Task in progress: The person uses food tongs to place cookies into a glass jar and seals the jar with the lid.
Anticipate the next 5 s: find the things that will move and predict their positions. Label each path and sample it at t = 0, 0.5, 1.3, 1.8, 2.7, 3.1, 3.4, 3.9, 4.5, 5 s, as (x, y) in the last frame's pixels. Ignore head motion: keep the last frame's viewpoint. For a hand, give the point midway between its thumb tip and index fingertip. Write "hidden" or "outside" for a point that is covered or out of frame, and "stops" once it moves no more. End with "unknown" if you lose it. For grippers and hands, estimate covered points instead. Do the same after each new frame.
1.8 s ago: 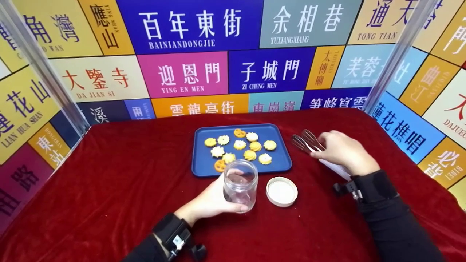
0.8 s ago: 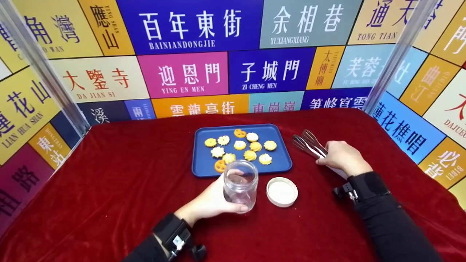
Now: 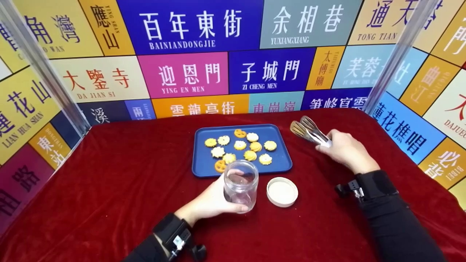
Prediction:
metal food tongs: (321, 141) (308, 135) (296, 146) (293, 149) (292, 151) (293, 151) (295, 146) (299, 138) (289, 138) (280, 155)
white-topped round cookie: (270, 146) (270, 146) (270, 146) (270, 146) (271, 145) (272, 144) (273, 138) (276, 129) (262, 128) (246, 151)
right hand: (325, 142) (311, 134) (300, 147) (299, 151) (298, 155) (298, 154) (300, 150) (303, 142) (295, 142) (288, 160)

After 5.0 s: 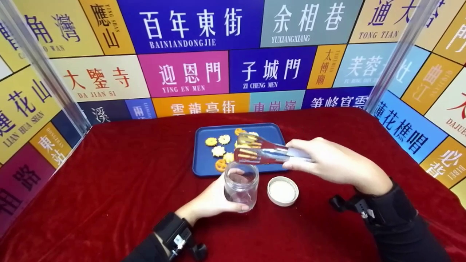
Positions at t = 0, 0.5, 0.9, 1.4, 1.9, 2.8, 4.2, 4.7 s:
metal food tongs: (280, 154) (277, 164) (277, 165) (277, 166) (277, 166) (290, 145) (291, 158) (290, 157)
white-topped round cookie: (247, 151) (243, 165) (243, 167) (236, 196) stops
right hand: (288, 159) (288, 171) (287, 173) (287, 173) (286, 173) (297, 150) (298, 164) (297, 161)

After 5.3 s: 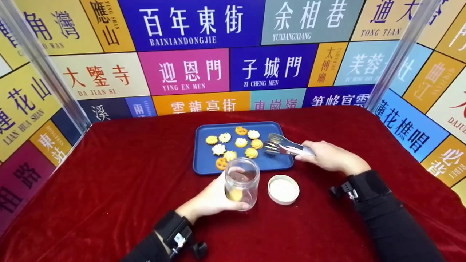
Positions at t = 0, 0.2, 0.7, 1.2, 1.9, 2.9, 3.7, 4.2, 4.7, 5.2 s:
metal food tongs: (295, 148) (296, 147) (297, 139) (291, 137) (278, 157) (276, 164) (277, 164) (276, 165) (275, 161) (285, 139)
white-topped flower cookie: (272, 146) (273, 143) (272, 133) (264, 129) (246, 157) (243, 166) (243, 166) (246, 197) stops
right hand: (303, 154) (304, 152) (304, 144) (299, 142) (286, 162) (288, 172) (286, 172) (288, 173) (286, 168) (292, 146)

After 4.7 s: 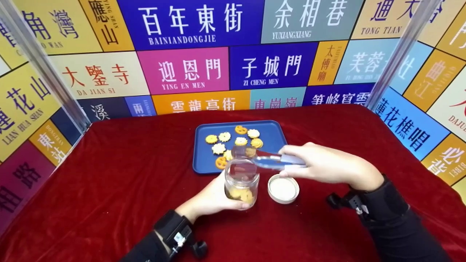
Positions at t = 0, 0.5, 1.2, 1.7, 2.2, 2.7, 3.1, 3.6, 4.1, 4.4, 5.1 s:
metal food tongs: (275, 160) (285, 138) (276, 152) (276, 153) (283, 155) (281, 156) (281, 157) (283, 152) (285, 143) (288, 139) (276, 159)
yellow swirl cookie: (250, 152) (250, 152) (250, 152) (253, 151) (259, 154) (259, 154) (259, 154) (261, 150) (260, 139) (261, 133) (243, 158)
right hand: (285, 167) (292, 145) (285, 155) (284, 158) (292, 158) (290, 161) (291, 162) (294, 158) (296, 150) (298, 146) (286, 166)

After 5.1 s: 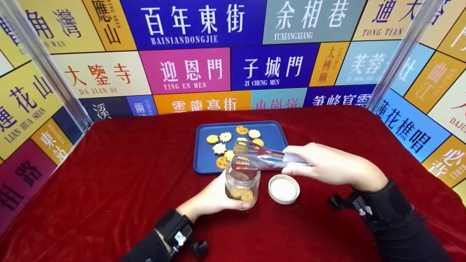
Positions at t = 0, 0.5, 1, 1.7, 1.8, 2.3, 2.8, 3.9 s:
metal food tongs: (277, 159) (276, 163) (277, 164) (275, 163) (275, 155) (290, 134) (284, 140) (281, 149)
yellow swirl cookie: (244, 158) (242, 166) (246, 193) stops
right hand: (287, 166) (288, 172) (289, 172) (288, 169) (287, 162) (296, 138) (292, 147) (291, 155)

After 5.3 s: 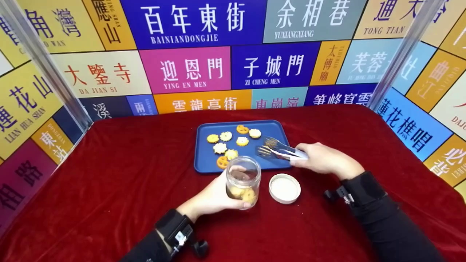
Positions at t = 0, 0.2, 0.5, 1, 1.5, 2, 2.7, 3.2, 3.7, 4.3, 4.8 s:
metal food tongs: (288, 152) (286, 151) (286, 151) (287, 152) (287, 150) (291, 143) (293, 133) (287, 139) (278, 151) (278, 157) (279, 160)
yellow swirl cookie: (268, 147) (268, 147) (268, 147) (268, 147) (267, 145) (267, 137) (267, 125) (255, 130) (246, 146) (244, 155) (244, 158)
right hand: (297, 156) (295, 156) (297, 159) (298, 159) (298, 156) (300, 150) (304, 141) (298, 146) (292, 159) (293, 166) (293, 167)

